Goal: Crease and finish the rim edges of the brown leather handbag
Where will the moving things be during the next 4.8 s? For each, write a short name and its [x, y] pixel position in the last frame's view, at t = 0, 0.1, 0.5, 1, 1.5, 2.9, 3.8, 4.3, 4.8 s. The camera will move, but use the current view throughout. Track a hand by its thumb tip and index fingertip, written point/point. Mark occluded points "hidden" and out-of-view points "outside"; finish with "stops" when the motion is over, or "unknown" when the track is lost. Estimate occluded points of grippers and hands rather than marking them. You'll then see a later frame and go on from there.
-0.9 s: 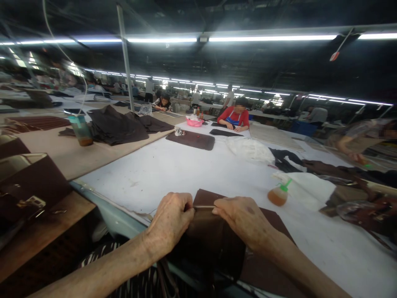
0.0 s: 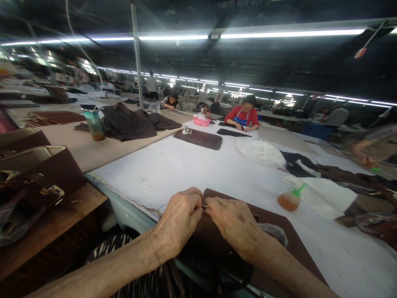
brown leather handbag: [212, 250] [213, 250] [216, 251] [215, 250] [211, 248] [173, 254] [189, 231] stops
left hand: [198, 210]/[199, 219] [198, 209]/[199, 219] [202, 209]/[204, 220] [198, 208]/[199, 216] [190, 206]/[191, 211] [129, 223]/[160, 211] [169, 198]/[187, 194] stops
right hand: [213, 211]/[212, 216] [211, 212]/[211, 216] [211, 210]/[214, 213] [209, 207]/[216, 218] [205, 208]/[204, 211] [204, 195]/[213, 205] [212, 191]/[208, 184] [207, 187]/[211, 195] [196, 187]/[200, 190]

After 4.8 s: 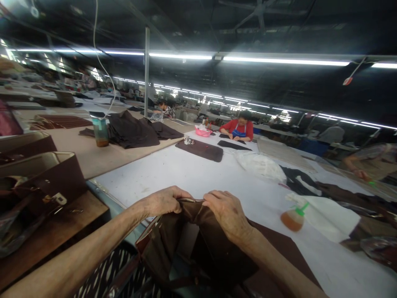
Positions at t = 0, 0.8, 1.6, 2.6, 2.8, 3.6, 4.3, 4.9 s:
brown leather handbag: [197, 248] [197, 252] [200, 256] [200, 255] [201, 254] [199, 250] [197, 263] [192, 275]
left hand: [178, 214]/[196, 212] [183, 218]/[199, 214] [185, 217]/[194, 199] [164, 224]/[173, 217] [165, 213]/[171, 215] [168, 209]/[176, 209] [182, 211]/[183, 220] [184, 220]/[183, 231]
right hand: [204, 202]/[208, 206] [199, 201]/[198, 206] [194, 201]/[196, 206] [204, 208]/[214, 217] [204, 210]/[216, 218] [202, 208]/[212, 219] [204, 222]/[216, 230] [198, 223]/[213, 235]

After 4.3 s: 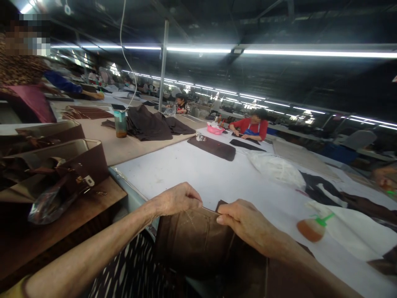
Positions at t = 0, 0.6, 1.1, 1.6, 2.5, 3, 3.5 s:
brown leather handbag: [214, 255] [210, 266] [210, 272] [238, 258] [250, 255] [249, 249] [248, 246]
left hand: [200, 205]/[199, 212] [201, 213]/[199, 223] [203, 217]/[198, 228] [224, 195]/[221, 205] [241, 201]/[239, 211] [216, 204]/[217, 196] [218, 203]/[217, 200]
right hand: [221, 217]/[234, 227] [216, 218]/[231, 231] [214, 219]/[230, 231] [236, 199]/[251, 217] [248, 209]/[253, 221] [244, 204]/[256, 218] [242, 204]/[253, 219]

